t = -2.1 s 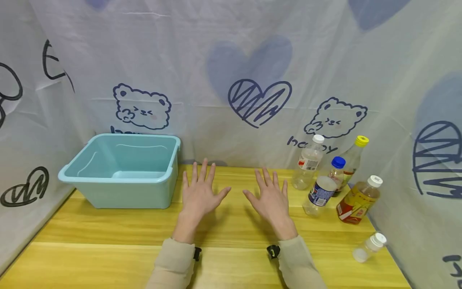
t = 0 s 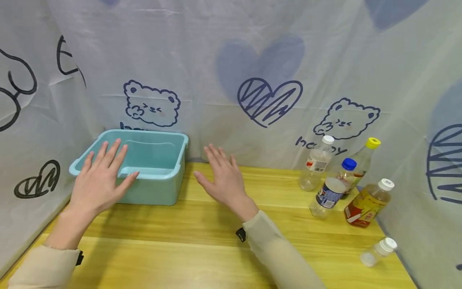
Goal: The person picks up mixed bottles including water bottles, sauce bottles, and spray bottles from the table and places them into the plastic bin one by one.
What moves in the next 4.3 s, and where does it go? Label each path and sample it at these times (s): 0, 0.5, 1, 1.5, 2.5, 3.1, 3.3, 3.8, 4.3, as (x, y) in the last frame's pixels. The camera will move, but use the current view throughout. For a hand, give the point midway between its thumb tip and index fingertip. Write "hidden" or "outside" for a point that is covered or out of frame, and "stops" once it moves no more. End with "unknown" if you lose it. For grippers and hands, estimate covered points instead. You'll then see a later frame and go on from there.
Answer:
light blue plastic bin: (134, 167) (134, 167) (134, 167) (136, 168) (151, 174) (174, 182) (184, 184) (213, 194) (234, 200)
left hand: (135, 158) (107, 159) (100, 157) (100, 158) (115, 165) (138, 172) (147, 175) (173, 188) (191, 197)
right hand: (200, 159) (186, 158) (176, 155) unknown

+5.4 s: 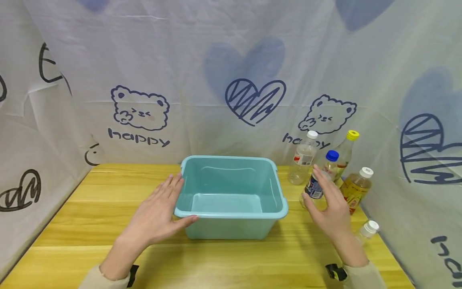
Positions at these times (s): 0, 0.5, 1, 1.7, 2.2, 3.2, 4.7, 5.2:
small clear bottle with white cap: (365, 234) (365, 234) (365, 234) (363, 235) (357, 227) (328, 192) (265, 154) (237, 152)
right hand: (303, 180) (351, 192) (362, 211) (363, 221) (360, 213) (334, 179) (268, 141) (238, 140)

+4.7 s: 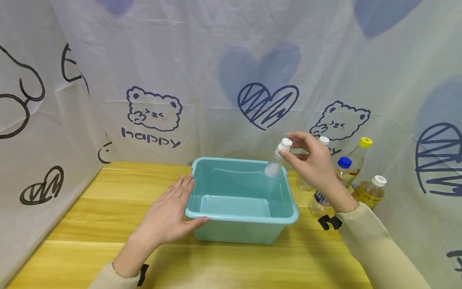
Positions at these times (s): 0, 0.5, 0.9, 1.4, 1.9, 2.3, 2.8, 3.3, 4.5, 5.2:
small clear bottle with white cap: (278, 158) (250, 156) (230, 162) (214, 173) (208, 187) (210, 192) stops
right hand: (280, 145) (250, 143) (229, 149) (213, 162) (207, 176) (207, 182) (206, 181) (208, 175) (248, 147) (284, 144)

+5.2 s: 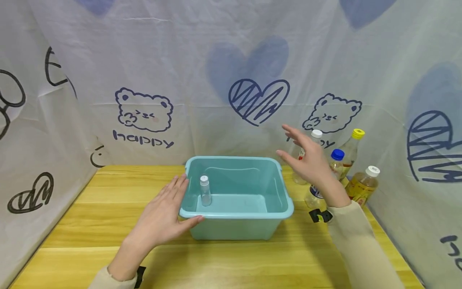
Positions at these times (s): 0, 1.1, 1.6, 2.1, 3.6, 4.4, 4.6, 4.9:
Pepsi bottle with blue cap: (329, 174) (329, 174) (324, 179) (325, 180) (326, 149) (307, 134) (297, 133) (279, 136)
right hand: (277, 140) (331, 156) (326, 163) (326, 165) (334, 136) (313, 123) (303, 123) (286, 124)

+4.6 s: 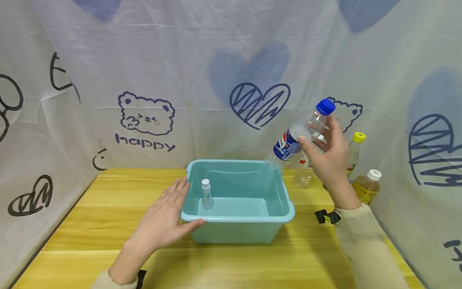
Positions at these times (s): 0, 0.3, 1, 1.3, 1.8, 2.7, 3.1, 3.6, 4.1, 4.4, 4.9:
Pepsi bottle with blue cap: (297, 136) (280, 140) (257, 158) (251, 167) (244, 178) (230, 183) stops
right hand: (304, 126) (287, 127) (257, 144) (249, 153) (242, 162) (232, 170) (231, 167) (238, 163) (254, 158) (264, 155) (287, 147)

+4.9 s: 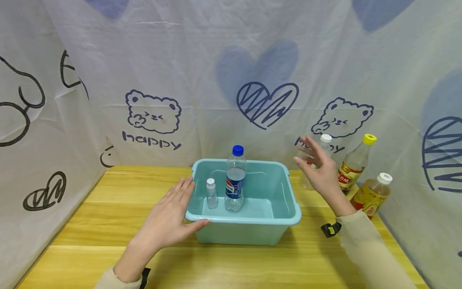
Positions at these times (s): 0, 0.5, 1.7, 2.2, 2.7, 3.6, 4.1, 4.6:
clear water bottle with red and white label: (314, 162) (314, 162) (314, 162) (315, 162) (318, 165) (328, 161) (331, 156) (331, 149)
right hand: (294, 147) (318, 145) (318, 149) (318, 150) (321, 152) (335, 153) (339, 148) (338, 140)

